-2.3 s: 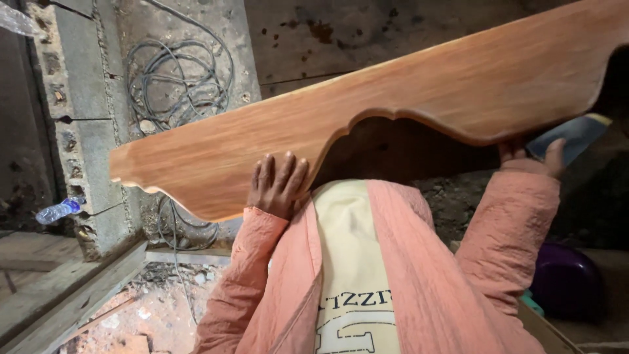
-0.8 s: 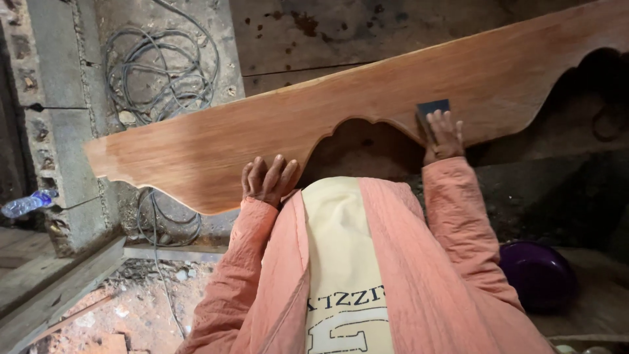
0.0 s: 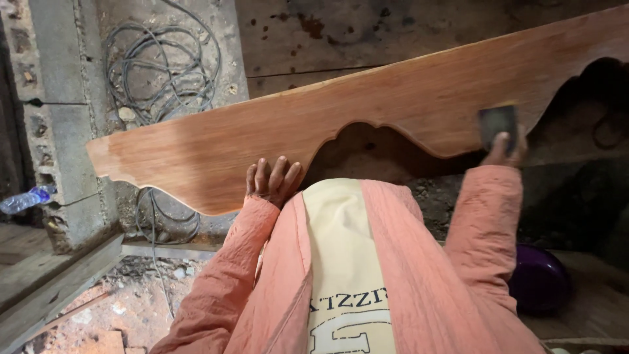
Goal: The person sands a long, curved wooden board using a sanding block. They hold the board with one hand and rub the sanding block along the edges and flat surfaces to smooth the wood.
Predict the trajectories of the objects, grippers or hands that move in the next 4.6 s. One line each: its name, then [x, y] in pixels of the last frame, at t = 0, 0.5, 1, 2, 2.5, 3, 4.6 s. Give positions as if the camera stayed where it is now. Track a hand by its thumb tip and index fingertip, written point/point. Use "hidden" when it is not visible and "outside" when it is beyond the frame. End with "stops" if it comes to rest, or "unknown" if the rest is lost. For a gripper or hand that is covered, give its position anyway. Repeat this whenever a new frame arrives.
dark sanding block: [498, 127] [532, 115] [534, 118] [378, 109] [430, 130] [436, 121] [472, 133]
left hand: [298, 169]/[296, 163] [295, 168]/[294, 172] [218, 195]/[181, 200] [193, 161]/[174, 170] [168, 175]/[171, 184] [162, 182]/[172, 185] [177, 165]/[180, 167]
right hand: [506, 132]/[516, 128] [538, 114]/[536, 113] [540, 121]/[528, 125] [378, 130]/[378, 109] [413, 152]/[424, 126] [417, 137]/[426, 113] [461, 150]/[470, 131]

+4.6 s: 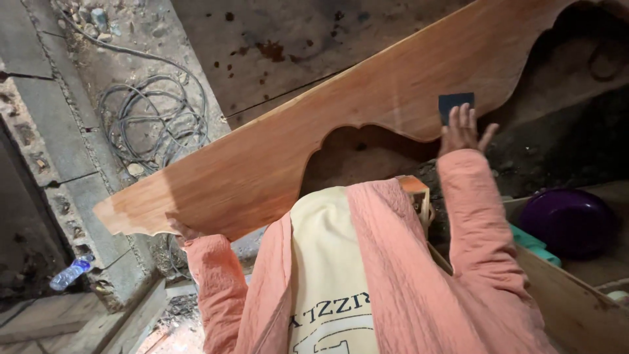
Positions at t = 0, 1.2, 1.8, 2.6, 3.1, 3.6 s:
long curved wooden board: [428, 79] [437, 81] [430, 86] [418, 94] [419, 85] [418, 86]
dark sanding block: [456, 108] [387, 121] [382, 127] [498, 89] [511, 49] [519, 39]
left hand: [181, 223]/[185, 221] [333, 125]/[312, 92] [333, 124]/[311, 91] [326, 127]/[305, 93] [330, 128]/[303, 94] [331, 128]/[304, 94]
right hand: [450, 127]/[453, 107] [386, 142]/[390, 123] [390, 147]/[384, 130] [496, 108]/[498, 86] [497, 78]/[509, 55] [499, 66]/[516, 45]

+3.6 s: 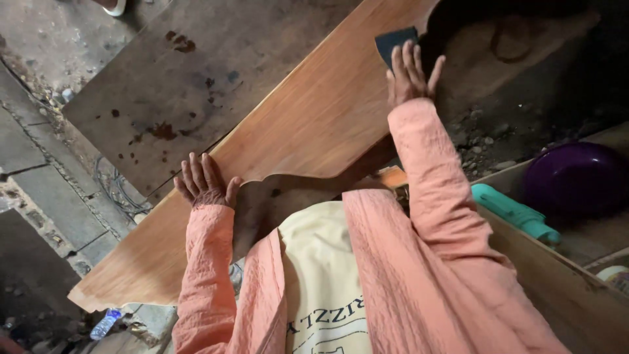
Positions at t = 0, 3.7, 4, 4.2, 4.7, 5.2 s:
long curved wooden board: [319, 113] [335, 104] stops
dark sanding block: [397, 46] outside outside outside outside outside
left hand: [240, 180]/[203, 157] [318, 145]/[267, 103] stops
right hand: [388, 77]/[396, 53] [510, 11]/outside outside [456, 16]/outside outside outside

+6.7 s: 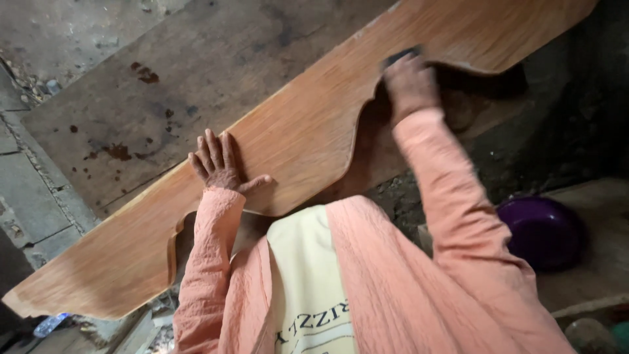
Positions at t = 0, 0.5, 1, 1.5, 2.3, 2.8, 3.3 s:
long curved wooden board: [295, 143] [294, 138] [292, 138] [294, 138] [294, 139] [290, 139] [283, 138]
dark sanding block: [402, 60] [394, 80] [411, 63] [406, 71] [364, 74] [395, 101] [326, 114]
left hand: [271, 180]/[226, 133] [271, 178]/[225, 130] [271, 177]/[224, 128] [270, 177]/[224, 128] [271, 178]/[224, 130] [268, 178]/[224, 131] [296, 204]/[290, 158]
right hand: [403, 90]/[397, 74] [408, 99]/[400, 74] [405, 99]/[408, 66] [414, 75]/[414, 70] [372, 102]/[362, 77] [408, 109]/[409, 87] [341, 123]/[337, 120]

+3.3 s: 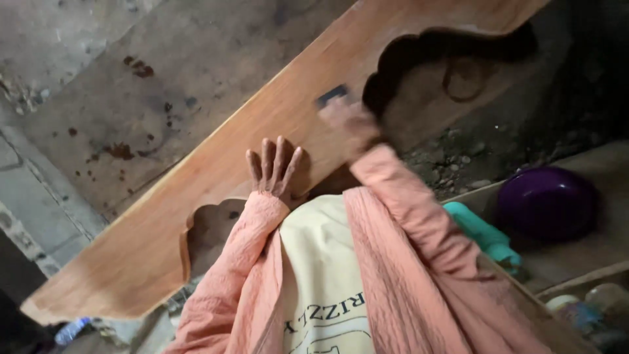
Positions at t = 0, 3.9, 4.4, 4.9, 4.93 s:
long curved wooden board: [290, 128] [204, 153] [184, 129] [177, 137] [177, 138]
dark sanding block: [333, 98] hidden hidden outside outside
left hand: [308, 194]/[300, 148] [111, 216]/[134, 232] [175, 158]/[132, 148] [178, 154]/[140, 160] [179, 154]/[140, 161]

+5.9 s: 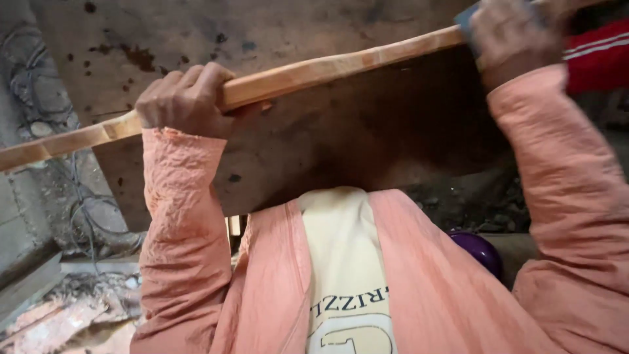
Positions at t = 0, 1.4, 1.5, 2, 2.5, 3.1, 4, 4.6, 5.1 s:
dark sanding block: [474, 24] [464, 41] [442, 36] [447, 36] [472, 24] [390, 42] [409, 35] [425, 24] [383, 47]
right hand: [488, 41]/[478, 13] [478, 47]/[472, 42] [437, 50]/[429, 36] [460, 47]/[439, 41] [476, 40]/[464, 29] [411, 52]/[397, 45] [411, 39]/[410, 42] [425, 24]/[431, 28] [390, 57]/[389, 37]

